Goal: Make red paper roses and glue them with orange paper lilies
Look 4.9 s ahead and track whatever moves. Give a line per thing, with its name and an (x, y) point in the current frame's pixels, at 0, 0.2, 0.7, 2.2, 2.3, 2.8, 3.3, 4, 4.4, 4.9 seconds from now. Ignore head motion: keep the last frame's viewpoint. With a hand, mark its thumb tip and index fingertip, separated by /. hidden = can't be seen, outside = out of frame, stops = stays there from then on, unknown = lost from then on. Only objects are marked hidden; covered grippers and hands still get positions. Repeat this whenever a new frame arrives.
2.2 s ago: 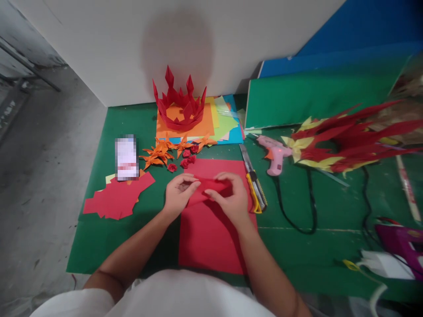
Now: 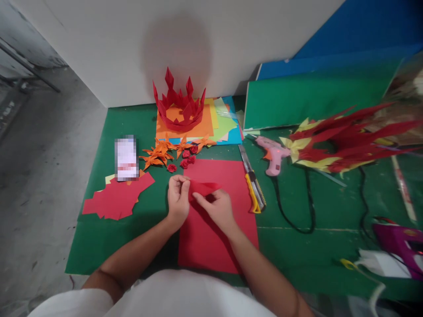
small folded red paper square: (201, 188) (200, 189) (202, 189) (209, 181) (216, 177) (224, 177) (216, 187) (207, 191) (213, 186) (210, 184)
left hand: (187, 179)/(185, 181) (184, 181)/(183, 181) (187, 183)/(185, 182) (203, 190)/(196, 179) (201, 187)/(194, 177) (190, 178)/(192, 175) (195, 179)/(193, 173) (192, 179)/(188, 175) (187, 182)/(192, 184) (194, 186)/(197, 182)
right hand: (194, 192)/(195, 192) (191, 195)/(193, 200) (191, 195)/(190, 196) (210, 184)/(210, 181) (216, 180)/(217, 178) (225, 177)/(229, 179) (226, 196)/(215, 176) (214, 190)/(215, 184) (230, 186)/(227, 178) (223, 183)/(224, 180)

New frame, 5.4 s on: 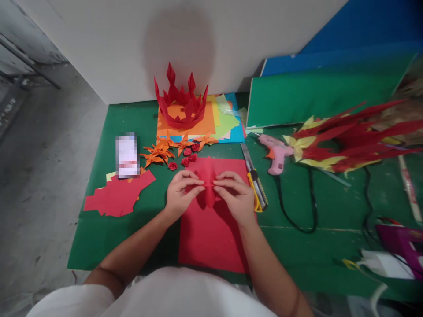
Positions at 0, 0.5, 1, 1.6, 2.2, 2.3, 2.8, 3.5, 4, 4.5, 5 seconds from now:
small folded red paper square: (209, 183) (207, 186) (206, 185) (205, 189) (206, 194) (206, 194) (206, 193) (205, 191) (205, 191) (205, 190) (206, 186)
left hand: (204, 187)/(204, 182) (205, 187)/(206, 187) (204, 188)/(207, 187) (204, 189)/(205, 191) (207, 189)/(206, 191) (207, 190)/(208, 193) (208, 192)/(208, 190) (205, 185)/(205, 187) (206, 187)/(206, 188) (206, 186)/(204, 185) (203, 183)/(201, 180)
right hand: (215, 185)/(213, 182) (212, 184)/(209, 184) (211, 188)/(210, 188) (209, 189)/(209, 192) (210, 189)/(210, 192) (210, 189)/(210, 194) (211, 189)/(211, 192) (206, 190)/(208, 188) (207, 188)/(209, 190) (208, 187)/(209, 189) (213, 183)/(212, 175)

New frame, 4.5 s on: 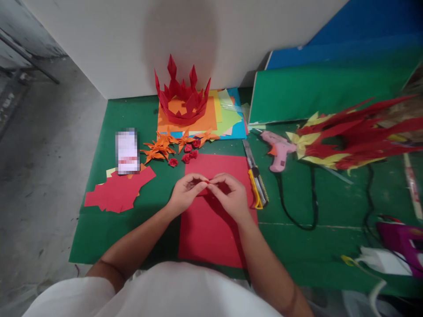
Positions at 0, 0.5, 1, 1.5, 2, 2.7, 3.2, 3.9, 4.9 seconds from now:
small folded red paper square: (206, 187) (207, 183) (208, 184) (209, 182) (208, 182) (208, 182) (215, 179) (203, 180) (208, 181)
left hand: (207, 183)/(204, 181) (204, 180)/(202, 177) (209, 183)/(205, 179) (207, 183)/(203, 175) (205, 182)/(205, 176) (209, 184)/(207, 181) (206, 180)/(201, 182) (199, 174)/(193, 172) (205, 180)/(203, 177)
right hand: (209, 184)/(210, 186) (214, 179)/(213, 171) (214, 177)/(214, 172) (212, 181)/(216, 172) (213, 179)/(210, 184) (211, 180)/(212, 183) (226, 173)/(227, 178) (211, 180)/(209, 173) (216, 181)/(215, 175)

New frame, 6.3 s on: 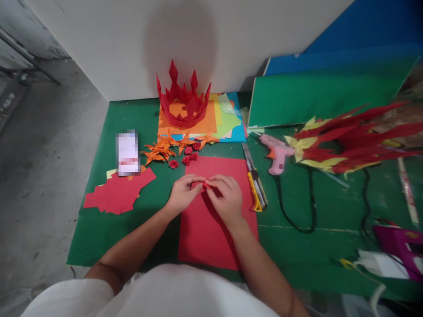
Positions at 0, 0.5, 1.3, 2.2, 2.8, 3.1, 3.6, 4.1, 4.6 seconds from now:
small folded red paper square: (204, 185) (202, 185) (197, 182) (197, 180) (206, 184) (204, 185) (203, 186) (204, 182) (205, 182)
right hand: (208, 184)/(206, 185) (206, 184)/(205, 184) (207, 187)/(199, 180) (209, 187)/(198, 179) (207, 183)/(209, 183) (208, 183)/(210, 188) (209, 182)/(207, 186) stops

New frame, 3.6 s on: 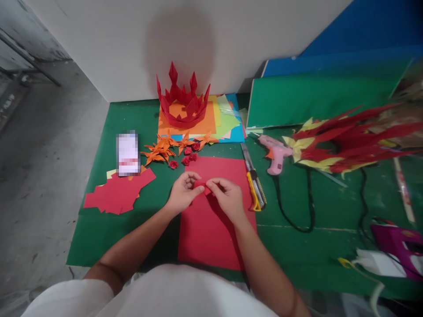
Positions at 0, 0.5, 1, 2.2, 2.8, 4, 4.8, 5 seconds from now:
left hand: (206, 187)/(198, 178) (202, 181)/(201, 185) (203, 184)/(203, 182) (199, 178)/(197, 172) stops
right hand: (209, 182)/(206, 186) (205, 183)/(206, 185) (208, 183)/(205, 185) (205, 188)/(208, 184) (205, 190)/(210, 185) (203, 194)/(211, 196) (202, 191)/(203, 190) (204, 189)/(204, 189)

